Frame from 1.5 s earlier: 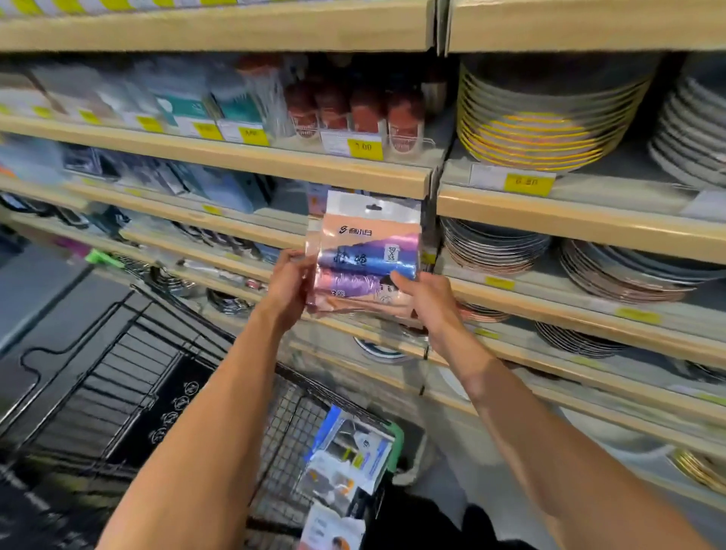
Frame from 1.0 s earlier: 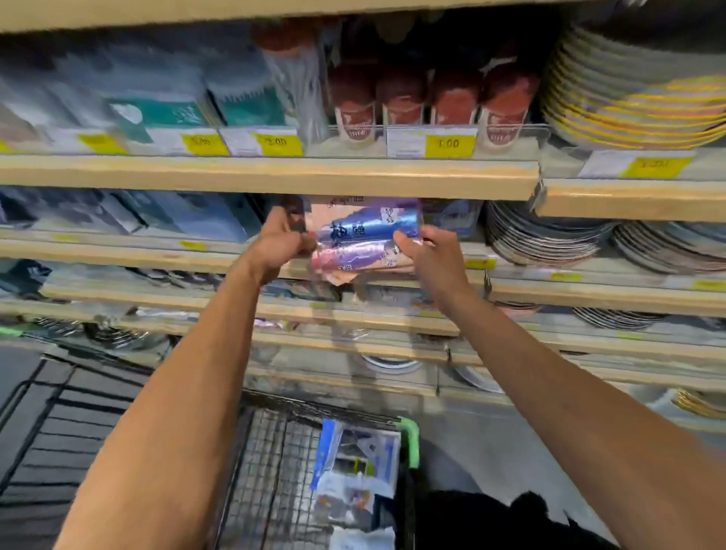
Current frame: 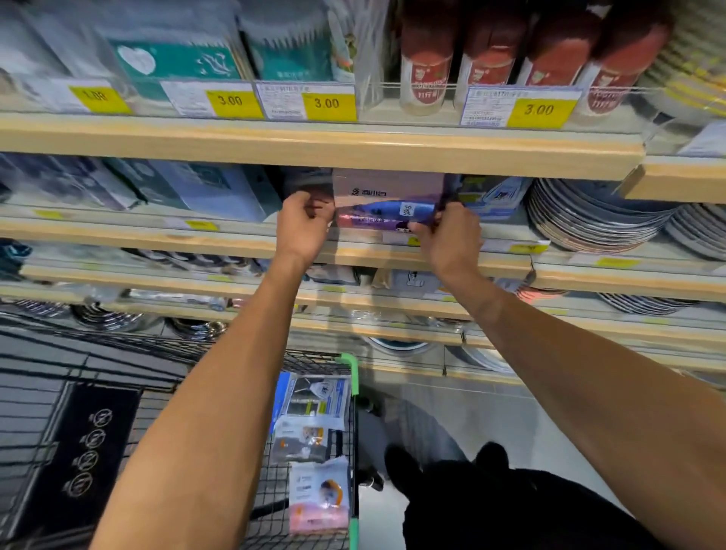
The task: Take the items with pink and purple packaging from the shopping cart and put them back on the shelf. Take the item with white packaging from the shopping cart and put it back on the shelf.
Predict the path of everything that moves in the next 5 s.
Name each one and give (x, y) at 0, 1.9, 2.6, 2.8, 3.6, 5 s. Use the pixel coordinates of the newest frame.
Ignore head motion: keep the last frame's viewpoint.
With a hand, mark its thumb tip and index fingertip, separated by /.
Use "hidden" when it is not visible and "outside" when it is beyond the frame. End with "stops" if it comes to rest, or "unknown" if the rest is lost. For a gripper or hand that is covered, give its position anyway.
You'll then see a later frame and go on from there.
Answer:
white and gray bag pack: (302, 439) (250, 418) (248, 419) (248, 420) (240, 418) (199, 416)
white and pink bag pack: (319, 496) (274, 465) (270, 466) (270, 466) (259, 461) (121, 436)
left hand: (331, 207)/(330, 208) (266, 460)/(255, 460) (264, 474)/(251, 465) (265, 467)/(251, 463) (259, 462)/(232, 450) (145, 454)/(141, 451)
right hand: (411, 221)/(429, 221) (280, 432)/(283, 420) unknown

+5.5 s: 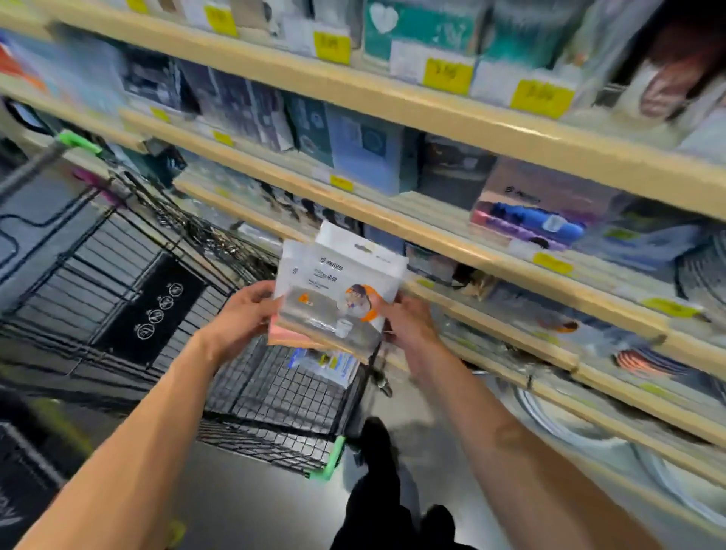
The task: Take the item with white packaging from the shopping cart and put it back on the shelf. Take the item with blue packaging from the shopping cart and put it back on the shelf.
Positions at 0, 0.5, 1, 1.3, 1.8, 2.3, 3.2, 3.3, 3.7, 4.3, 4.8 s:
white and gray bag pack: (340, 293) (460, 214) (437, 189) (438, 184) (440, 189) (438, 173) (448, 171) stops
white and pink bag pack: (288, 297) (409, 184) (398, 149) hidden hidden hidden hidden hidden hidden hidden hidden
blue and white bag-roll pack: (326, 364) (326, 364) (326, 364) (326, 364) (326, 364) (326, 364) (326, 364) (326, 364) (326, 364) (329, 331) (308, 336)
left hand: (293, 304)/(298, 294) (384, 221)/(406, 191) (383, 155)/(386, 155) (383, 169)/(391, 156) (396, 151)/(398, 170) (405, 153)/(391, 152) (314, 268)/(315, 262) (293, 303)/(294, 299) (324, 364)/(323, 374) (315, 349)/(332, 362) (302, 351)/(306, 353)
right hand: (369, 291)/(371, 293) (491, 211)/(497, 232) (468, 189)/(471, 184) (477, 177)/(486, 179) (475, 187)/(486, 187) (488, 171)/(498, 184) (376, 273)/(370, 267) (358, 295)/(352, 292) (337, 343)/(335, 345) (334, 358)/(329, 353) (356, 321)/(360, 321)

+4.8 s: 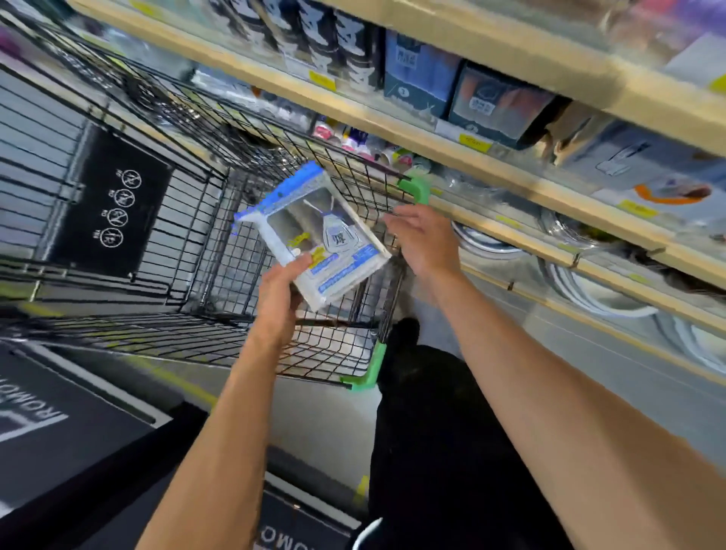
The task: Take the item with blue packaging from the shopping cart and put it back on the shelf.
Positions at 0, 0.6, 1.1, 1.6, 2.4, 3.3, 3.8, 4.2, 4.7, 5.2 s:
pink and purple bag-roll pack: (681, 23) (681, 23) (681, 23) (681, 23) (681, 23) (681, 23) (681, 23) (681, 23) (681, 23) outside
blue and white bag-roll pack: (318, 236) outside outside outside outside outside outside outside outside outside
left hand: (314, 259)/(318, 257) (612, 212)/(600, 198) outside outside outside outside outside outside (721, 5)/outside (655, 30)/outside
right hand: (385, 212)/(388, 211) outside outside outside outside outside outside outside outside outside

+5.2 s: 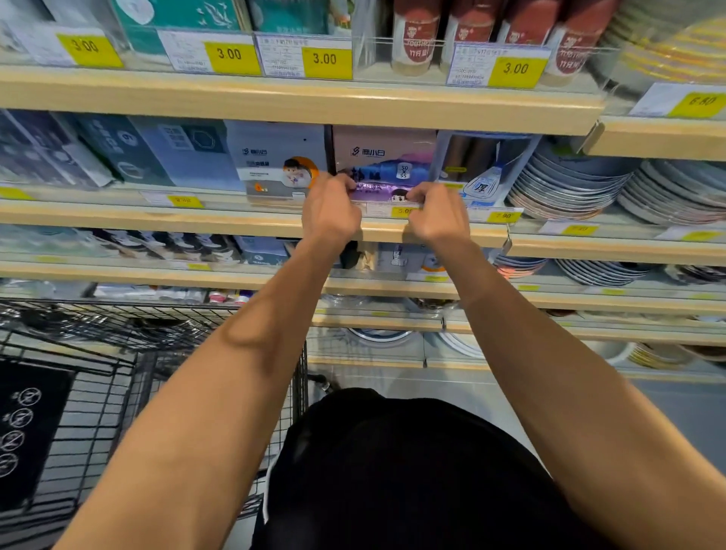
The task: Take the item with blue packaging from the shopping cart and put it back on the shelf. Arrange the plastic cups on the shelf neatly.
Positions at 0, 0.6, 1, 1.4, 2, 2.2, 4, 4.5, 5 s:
white and gray bag pack: (278, 162) (278, 162) (288, 159) (295, 157) (295, 157) (295, 157) hidden hidden hidden
black wire shopping cart: (113, 420) (113, 420) (113, 420) (113, 420) (113, 420) (113, 420) outside outside outside
left hand: (345, 209)/(351, 184) (252, 191)/(246, 178) (275, 203)/(283, 168) (251, 210)/(260, 189) (194, 296)/(200, 288) (180, 409)/(182, 403) unknown
right hand: (420, 215)/(410, 196) (339, 203)/(333, 194) (320, 203)/(323, 165) (304, 210)/(301, 185) (227, 283)/(221, 280) (232, 331)/(223, 325) outside outside outside

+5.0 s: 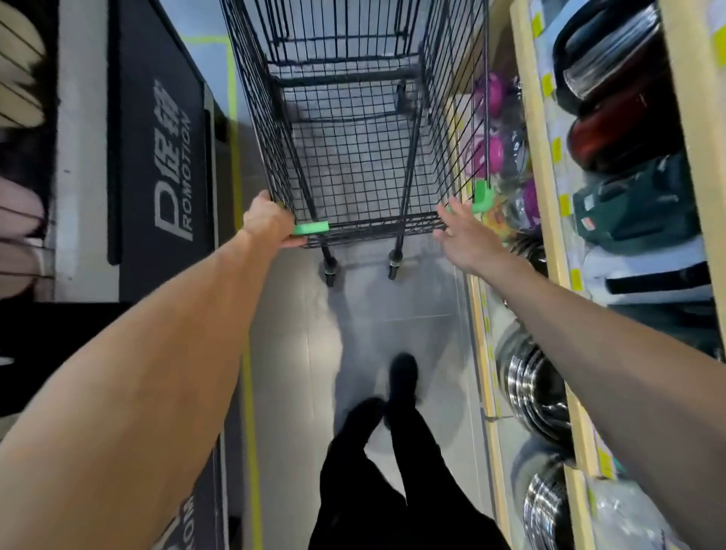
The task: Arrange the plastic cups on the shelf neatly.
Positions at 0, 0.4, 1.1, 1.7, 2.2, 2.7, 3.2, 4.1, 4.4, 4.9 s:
black wire shopping cart: (357, 108) outside (646, 96) stops
left hand: (289, 216)/(269, 198) (265, 188)/(247, 178) outside outside outside outside outside outside outside outside
right hand: (437, 230)/(440, 201) (426, 200)/(427, 174) outside outside outside outside outside outside outside outside

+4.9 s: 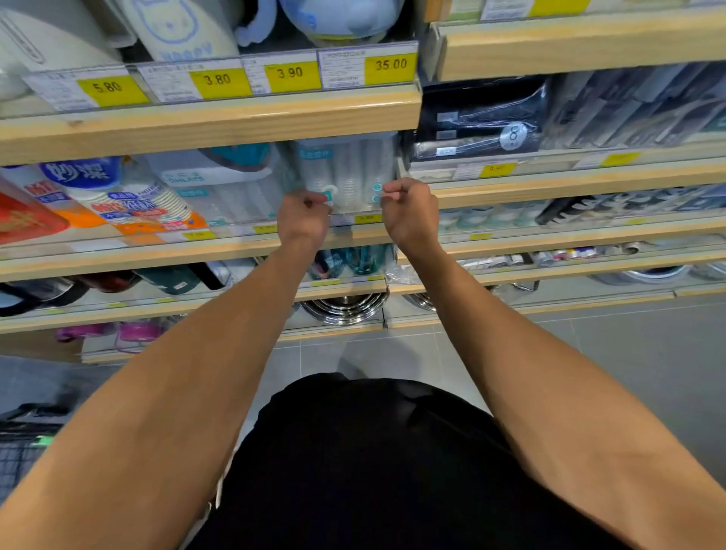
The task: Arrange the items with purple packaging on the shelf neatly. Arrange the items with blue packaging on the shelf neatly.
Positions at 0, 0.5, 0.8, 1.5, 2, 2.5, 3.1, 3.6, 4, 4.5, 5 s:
dark purple multi-roll pack: (630, 104) (630, 104) (630, 104) (623, 112) (630, 112) (672, 105) stops
left hand: (321, 208)/(330, 200) (489, 168)/(504, 167) (580, 153)/(570, 127) (595, 123)/(586, 118) (571, 143)/(544, 122) outside outside outside outside outside outside
right hand: (390, 198)/(387, 190) (524, 178)/(515, 181) (645, 166)/(641, 163) outside (719, 137)/outside outside outside outside outside outside outside

